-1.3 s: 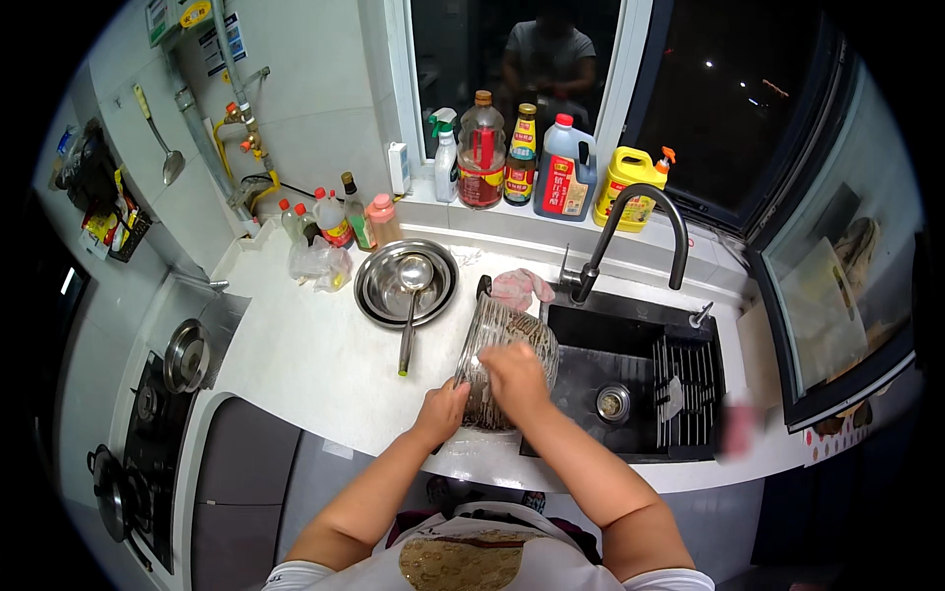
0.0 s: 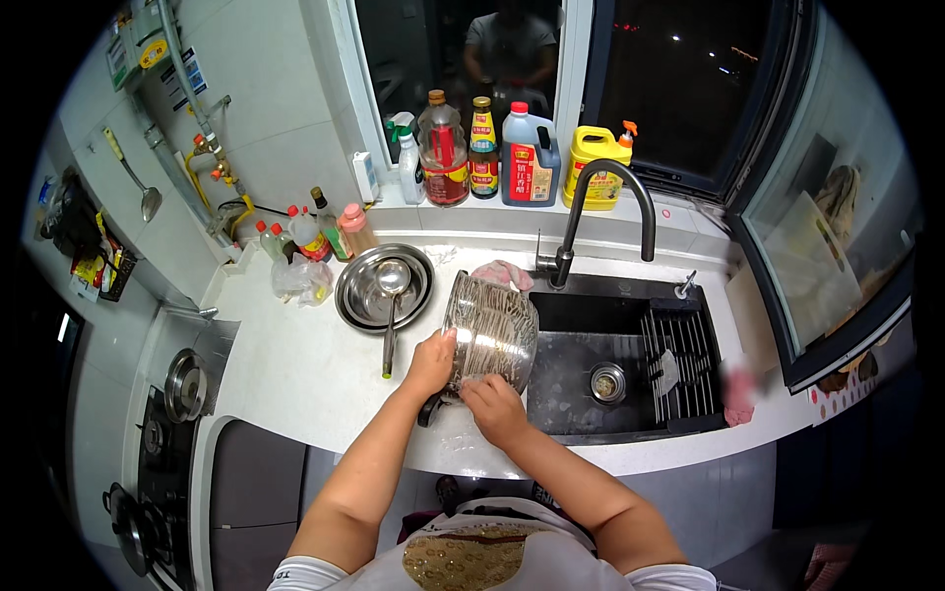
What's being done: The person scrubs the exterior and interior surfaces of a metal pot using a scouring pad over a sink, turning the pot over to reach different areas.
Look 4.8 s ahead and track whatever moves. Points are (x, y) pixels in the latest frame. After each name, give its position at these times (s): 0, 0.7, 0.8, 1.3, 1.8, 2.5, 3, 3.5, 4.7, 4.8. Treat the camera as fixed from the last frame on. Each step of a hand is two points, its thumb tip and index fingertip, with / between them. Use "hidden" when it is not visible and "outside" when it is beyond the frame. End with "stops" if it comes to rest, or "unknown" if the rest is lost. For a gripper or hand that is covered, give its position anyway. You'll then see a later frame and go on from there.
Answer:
scouring pad: hidden (479, 331) (457, 356) (465, 353) (474, 345) (488, 334) hidden hidden (481, 355) (485, 333)
left hand: (452, 330)/(450, 344) (455, 390)/(448, 353) (456, 394)/(445, 354) (456, 388)/(444, 351) (461, 393)/(444, 357) (460, 393)/(447, 358) stops
right hand: (473, 397)/(464, 390) (480, 347)/(471, 332) (465, 375)/(451, 361) (471, 370)/(459, 359) (467, 357)/(459, 351) (496, 342)/(486, 329) (476, 380)/(460, 369) (481, 366)/(463, 356) (490, 361)/(481, 354) (489, 341)/(485, 335)

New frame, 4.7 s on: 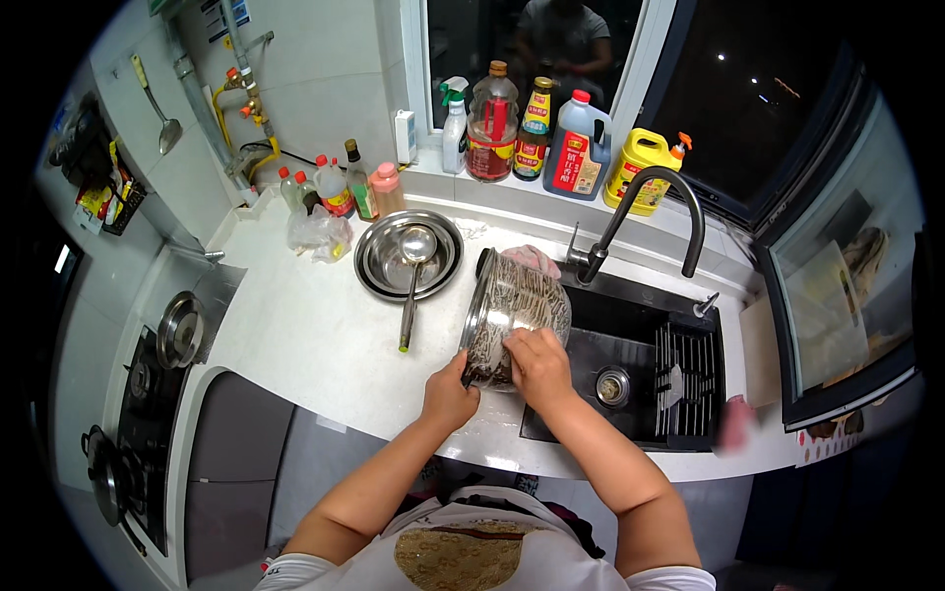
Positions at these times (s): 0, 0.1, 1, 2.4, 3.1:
scouring pad: (509, 344) (517, 322) (526, 329) hidden hidden
right hand: (517, 351)/(510, 343) (520, 330)/(517, 324) (519, 322)/(523, 322) (509, 367)/(508, 369) (527, 353)/(526, 357)

